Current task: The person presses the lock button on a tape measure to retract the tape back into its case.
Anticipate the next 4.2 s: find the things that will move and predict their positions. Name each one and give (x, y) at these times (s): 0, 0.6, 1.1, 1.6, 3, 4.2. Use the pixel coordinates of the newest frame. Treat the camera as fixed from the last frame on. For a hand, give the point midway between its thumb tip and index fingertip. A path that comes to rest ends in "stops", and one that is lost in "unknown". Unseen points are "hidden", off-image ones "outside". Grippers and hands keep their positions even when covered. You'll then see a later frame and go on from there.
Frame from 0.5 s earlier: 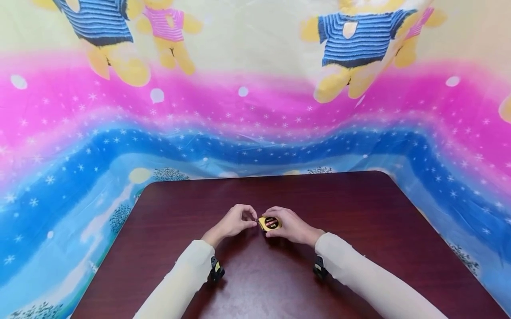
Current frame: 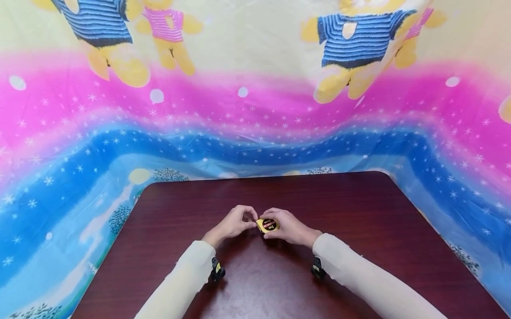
yellow and black tape measure: (267, 225) (269, 226) (272, 225) (277, 222) (306, 216) (315, 218)
left hand: (259, 225) (260, 225) (262, 221) (255, 219) (225, 222) (218, 231)
right hand: (264, 228) (265, 229) (268, 227) (274, 224) (303, 217) (311, 219)

